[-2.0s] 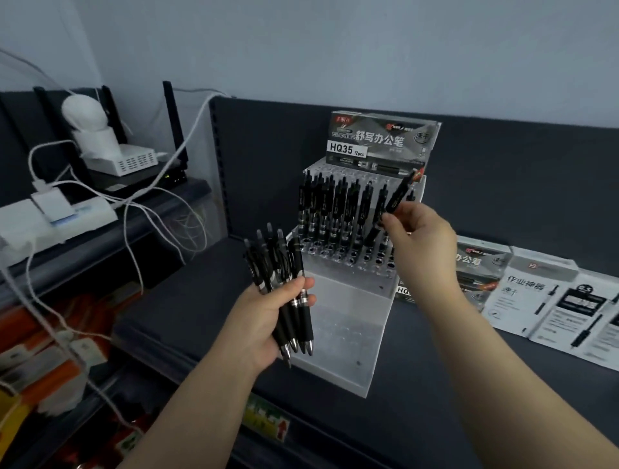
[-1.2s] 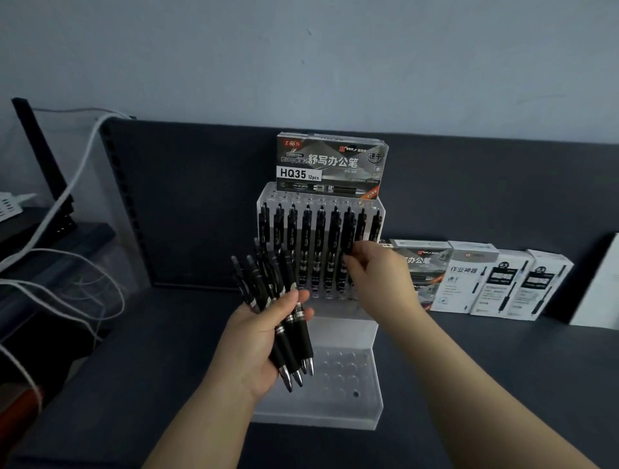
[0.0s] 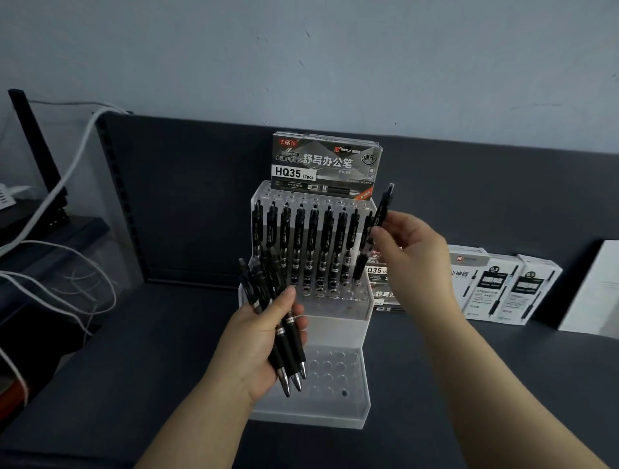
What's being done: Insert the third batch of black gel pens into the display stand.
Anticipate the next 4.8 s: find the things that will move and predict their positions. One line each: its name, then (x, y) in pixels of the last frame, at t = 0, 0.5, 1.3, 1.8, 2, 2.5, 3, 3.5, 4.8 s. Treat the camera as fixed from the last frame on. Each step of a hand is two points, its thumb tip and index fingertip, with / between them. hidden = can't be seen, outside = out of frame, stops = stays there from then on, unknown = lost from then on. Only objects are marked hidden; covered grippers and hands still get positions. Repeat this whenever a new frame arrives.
bunch of black gel pens: (277, 319) (275, 324) (300, 329) (289, 313) (290, 315) (278, 314) (227, 324) (153, 322) (168, 317)
black gel pen: (373, 233) (362, 249) hidden hidden hidden hidden hidden hidden hidden
black gel pen: hidden hidden (322, 317) (384, 231) (368, 247) (367, 250) hidden hidden hidden
black gel pen: hidden hidden hidden hidden hidden hidden (251, 301) (263, 224) hidden
left hand: (298, 290)/(302, 295) (295, 292)/(300, 295) (331, 304)/(336, 294) (311, 279)/(314, 287) (306, 282)/(311, 290) (301, 284)/(305, 284) (258, 297)/(269, 290) (177, 292)/(188, 290) (189, 295)/(214, 289)
right hand: (376, 227)/(372, 213) (358, 244)/(356, 237) (313, 291)/(321, 303) (389, 220)/(388, 209) (369, 241)/(367, 230) (370, 247)/(369, 255) (249, 287)/(244, 302) (255, 219)/(266, 210) (181, 318)/(178, 320)

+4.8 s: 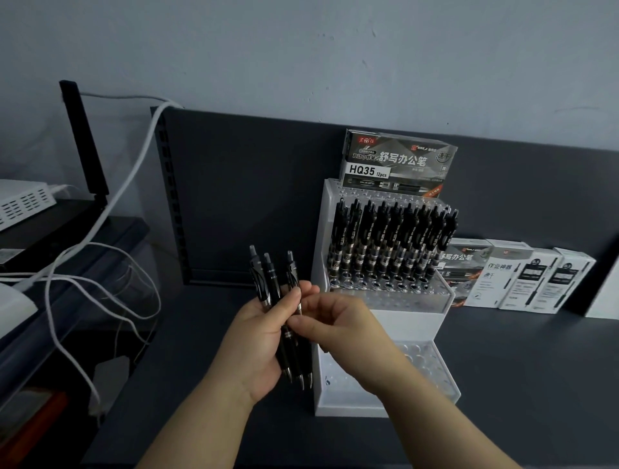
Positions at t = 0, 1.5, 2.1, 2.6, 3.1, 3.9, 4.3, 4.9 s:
bunch of black gel pens: (276, 316) (295, 300) hidden hidden hidden hidden hidden hidden
black gel pen: hidden hidden (382, 240) (363, 244) (363, 248) hidden hidden hidden
black gel pen: hidden hidden (305, 297) (320, 304) (321, 305) (393, 260) (386, 245) (382, 250)
left hand: (300, 293)/(314, 287) (301, 275)/(319, 270) (315, 274)/(331, 267) (321, 268)/(334, 282) (312, 273)/(330, 285) (372, 271)/(369, 256) (345, 292)/(351, 281) (347, 304)/(351, 287)
right hand: (291, 317)/(288, 319) (334, 274)/(342, 274) (377, 250)/(371, 246) (367, 252)/(358, 242) (366, 254)/(364, 254) (385, 267)/(382, 264) (382, 250)/(380, 241) (380, 258)/(378, 257)

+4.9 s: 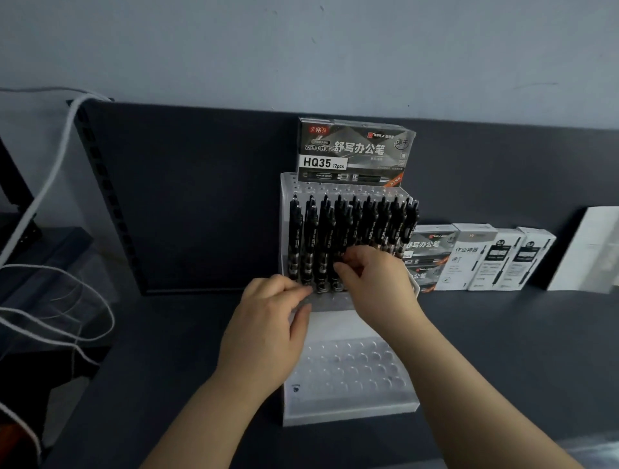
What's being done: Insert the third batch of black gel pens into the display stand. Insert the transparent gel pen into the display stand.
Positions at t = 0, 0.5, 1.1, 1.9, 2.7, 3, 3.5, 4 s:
left hand: (307, 308)/(311, 290) (391, 306)/(373, 275) outside outside outside outside outside outside
right hand: (341, 256)/(339, 254) (439, 304)/(438, 271) outside outside outside outside outside outside

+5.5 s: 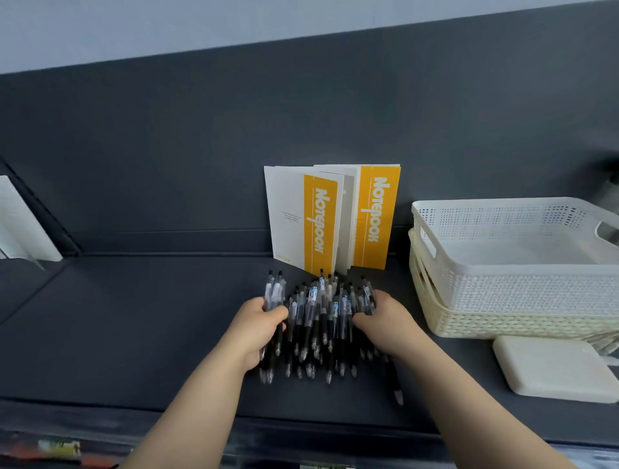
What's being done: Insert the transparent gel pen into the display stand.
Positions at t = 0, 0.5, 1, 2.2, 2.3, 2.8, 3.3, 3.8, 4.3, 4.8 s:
bunch of transparent gel pens: (273, 324) (246, 332) (25, 384) outside outside outside outside outside outside outside
left hand: (284, 314)/(284, 317) (256, 309)/(263, 296) (34, 357)/(72, 340) outside outside outside outside outside outside outside
right hand: (355, 313)/(358, 307) (286, 296)/(276, 288) (30, 373)/(12, 383) outside outside outside outside outside outside outside

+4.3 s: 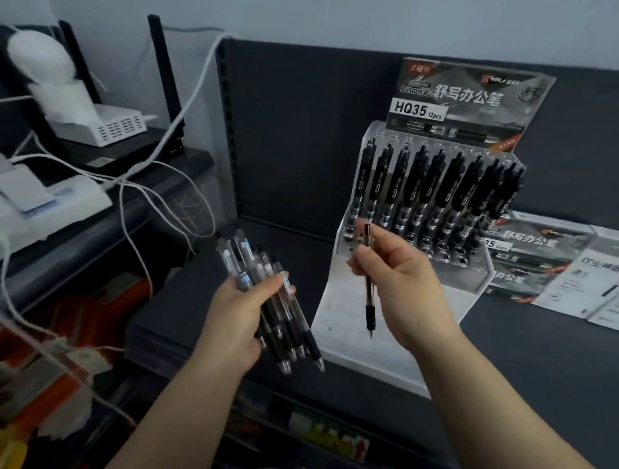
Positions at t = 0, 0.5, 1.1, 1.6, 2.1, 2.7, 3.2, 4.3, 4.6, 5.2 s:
bunch of transparent gel pens: (271, 303) (262, 295) (262, 290) (265, 292) (270, 286) (270, 292) (269, 292) (268, 293) (275, 289) (284, 290)
transparent gel pen: (369, 280) (345, 261) (340, 272) stops
transparent gel pen: hidden hidden hidden hidden hidden hidden hidden hidden (300, 297) (381, 264)
left hand: (285, 274)/(281, 268) (282, 273)/(280, 264) (281, 270)/(279, 263) (285, 271)/(284, 262) (294, 264)/(295, 256) (296, 269)/(295, 262) (295, 272)/(296, 265) (293, 269)/(295, 259) (304, 271)/(310, 266) (311, 262)/(311, 259)
right hand: (357, 243)/(353, 220) (344, 243)/(348, 233) (333, 272)/(334, 277) (329, 274)/(343, 279) (339, 275)/(339, 278) (348, 277)/(347, 290) (346, 281)/(351, 292) (332, 240)/(336, 244) (296, 299)/(295, 299) (373, 265)/(372, 267)

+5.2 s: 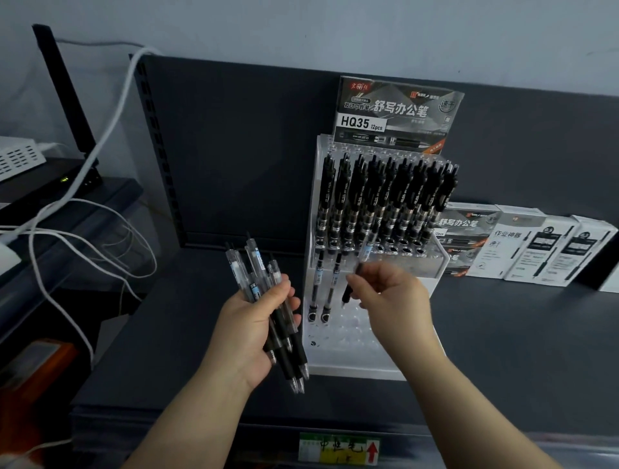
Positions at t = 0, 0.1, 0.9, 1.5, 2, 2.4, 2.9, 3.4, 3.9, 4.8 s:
bunch of transparent gel pens: (269, 315) (270, 315) (267, 317) (271, 316) (269, 318) (271, 320) (283, 319) (274, 310) (291, 312) (317, 342)
transparent gel pen: (359, 269) (350, 278) (344, 287) stops
transparent gel pen: hidden hidden hidden (300, 316) (381, 270) (359, 289) stops
transparent gel pen: hidden hidden hidden hidden hidden hidden hidden (325, 319) (381, 281) (371, 290)
left hand: (292, 280)/(290, 277) (294, 282)/(292, 278) (293, 288)/(293, 283) (298, 285)/(302, 281) (286, 280)/(287, 280) (286, 280)/(288, 281) (306, 279)/(306, 276) (293, 279)/(301, 271) (296, 269)/(302, 274) (326, 300)/(328, 303)
right hand: (349, 272)/(349, 273) (342, 281)/(342, 282) (338, 295)/(342, 303) (292, 320)/(290, 323) (368, 275)/(370, 280) (352, 295)/(359, 307) (337, 300)/(353, 317) (317, 329)/(323, 333) (372, 290)/(372, 290) (366, 301)/(375, 308)

